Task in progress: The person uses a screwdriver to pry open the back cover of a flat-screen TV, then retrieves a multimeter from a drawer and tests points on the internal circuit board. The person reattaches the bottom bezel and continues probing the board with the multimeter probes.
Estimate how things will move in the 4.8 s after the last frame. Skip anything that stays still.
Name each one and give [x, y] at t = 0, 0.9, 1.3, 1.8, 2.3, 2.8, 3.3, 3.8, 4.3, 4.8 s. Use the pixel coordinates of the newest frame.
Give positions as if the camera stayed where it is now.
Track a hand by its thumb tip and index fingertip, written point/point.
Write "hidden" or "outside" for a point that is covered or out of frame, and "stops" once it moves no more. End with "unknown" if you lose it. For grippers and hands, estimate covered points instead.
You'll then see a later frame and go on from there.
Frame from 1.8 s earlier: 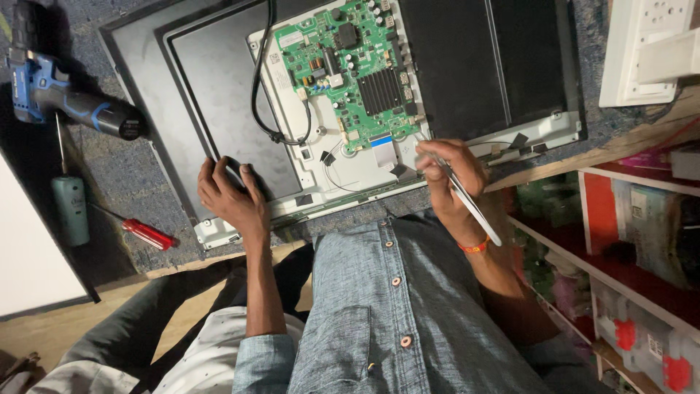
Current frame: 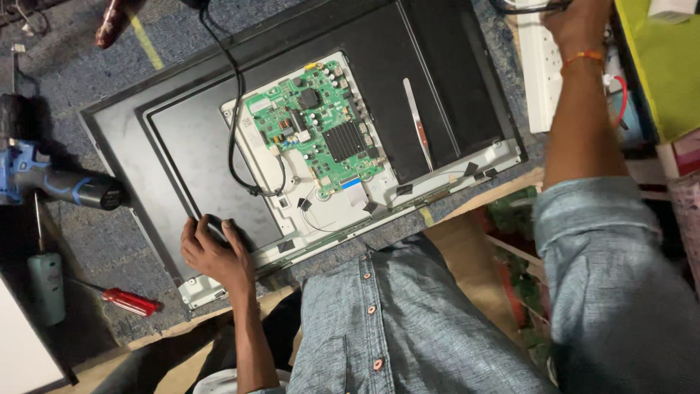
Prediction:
black power plug with cord: [553, 5] [578, 31] [573, 35] [572, 40] [570, 45] [573, 46] [562, 54] [557, 52] stops
right hand: [551, 16]/outside [574, 39]/[579, 22] [578, 39]/[585, 26] unknown

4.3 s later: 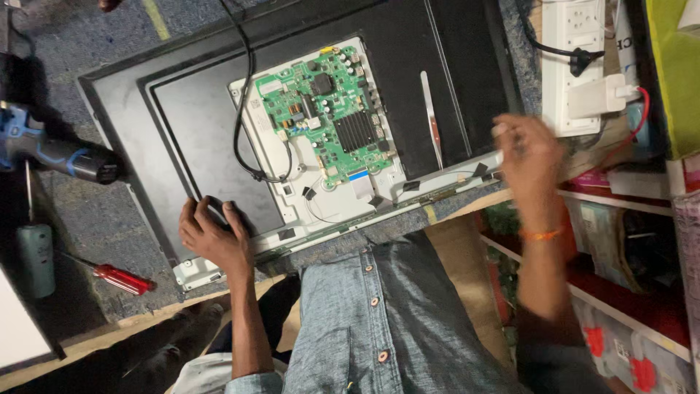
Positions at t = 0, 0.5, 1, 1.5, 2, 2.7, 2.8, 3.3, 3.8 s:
metal tweezers: [431, 118] [431, 118] [429, 113] [431, 105] [434, 96] stops
left hand: [226, 202]/[206, 198] [226, 203]/[207, 199] [224, 204]/[204, 198] [224, 203]/[204, 197] [224, 202]/[204, 197] [223, 202]/[203, 197] [224, 202]/[204, 197] [202, 189]/[183, 185] [201, 186]/[181, 184]
right hand: [500, 129]/[501, 121] [433, 150]/[445, 131] [432, 135]/[436, 125] [440, 130]/[443, 126] [443, 123]/[446, 120] stops

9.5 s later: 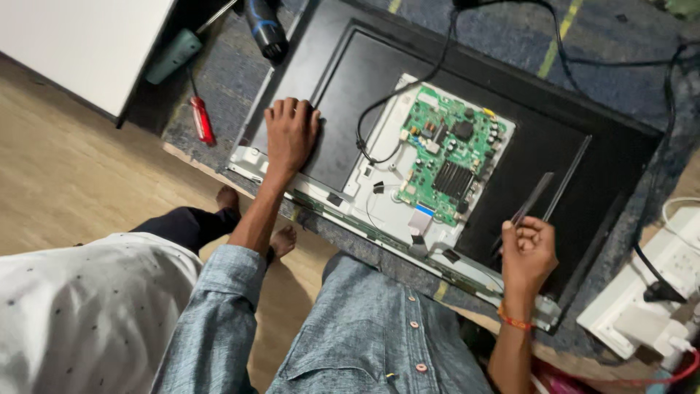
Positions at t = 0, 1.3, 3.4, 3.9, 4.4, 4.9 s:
metal tweezers: [522, 213] [469, 212] [422, 192] [514, 218] [590, 270] [545, 238]
right hand: [509, 221]/[523, 217] [437, 205]/[445, 201] [411, 195]/[418, 188] [470, 206]/[474, 203] [570, 258]/[573, 258] [524, 248]/[546, 234]

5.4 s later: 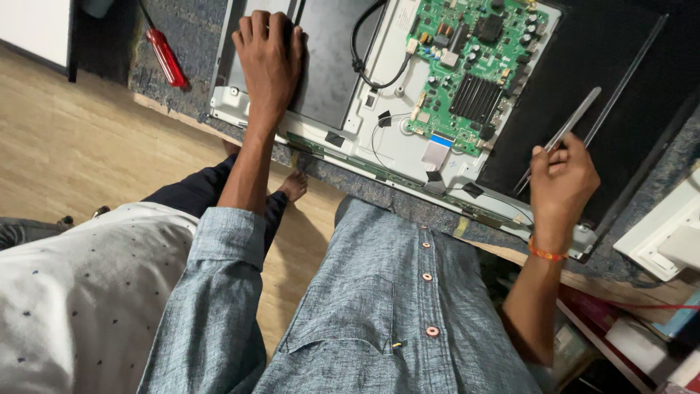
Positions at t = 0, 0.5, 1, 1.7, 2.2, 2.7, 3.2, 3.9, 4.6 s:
metal tweezers: [559, 138] [570, 90] [569, 90] [567, 96] stops
left hand: [299, 29]/[284, 26] [298, 27]/[284, 25] [299, 29]/[285, 27] [299, 29]/[285, 24] [295, 28]/[278, 15] [297, 27]/[278, 8] [299, 29]/[286, 27] stops
right hand: [539, 151]/[555, 138] [557, 113]/[572, 97] [565, 104]/[580, 91] [571, 100]/[573, 96] stops

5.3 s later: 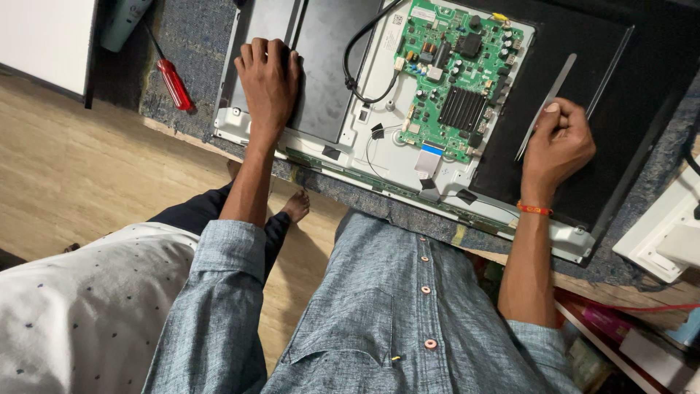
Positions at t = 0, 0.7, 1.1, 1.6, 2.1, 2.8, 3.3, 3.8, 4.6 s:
left hand: [295, 52]/[281, 52] [294, 53]/[281, 53] [295, 53]/[281, 52] [312, 60]/[297, 25] [319, 67]/[307, 36] [313, 65]/[300, 40] [312, 67]/[298, 41] [313, 65]/[300, 39] [310, 64]/[294, 40]
right hand: [556, 108]/[551, 106] [556, 107]/[551, 105] [557, 105]/[551, 106] [557, 104]/[554, 102] [538, 109]/[555, 100] [525, 122]/[550, 104] [531, 122]/[542, 112] stops

